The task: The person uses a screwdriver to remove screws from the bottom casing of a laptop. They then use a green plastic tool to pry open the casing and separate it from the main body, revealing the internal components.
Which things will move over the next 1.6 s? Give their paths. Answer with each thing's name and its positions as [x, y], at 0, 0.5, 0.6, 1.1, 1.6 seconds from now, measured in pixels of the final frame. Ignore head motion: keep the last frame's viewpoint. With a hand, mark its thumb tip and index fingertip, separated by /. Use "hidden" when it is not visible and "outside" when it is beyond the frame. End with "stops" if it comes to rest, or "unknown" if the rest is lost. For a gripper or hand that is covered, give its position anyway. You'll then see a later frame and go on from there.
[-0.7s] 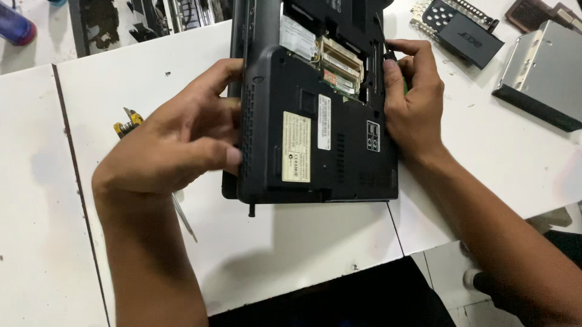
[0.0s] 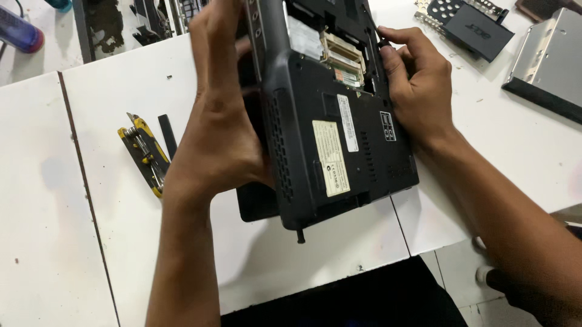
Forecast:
black laptop: [329, 100] [334, 90] [330, 89] [326, 98] [332, 116]
green-handled screwdriver: [387, 47] [392, 41] [393, 44] [399, 54] [411, 131]
left hand: [329, 167]/outside [322, 119]/[310, 85] [313, 124]/[309, 103] [304, 173]/[301, 136] [282, 195]/[317, 184]
right hand: [385, 50]/[377, 36] [390, 46]/[380, 36] [388, 47]/[382, 34] [391, 54]/[384, 43] [397, 133]/[400, 115]

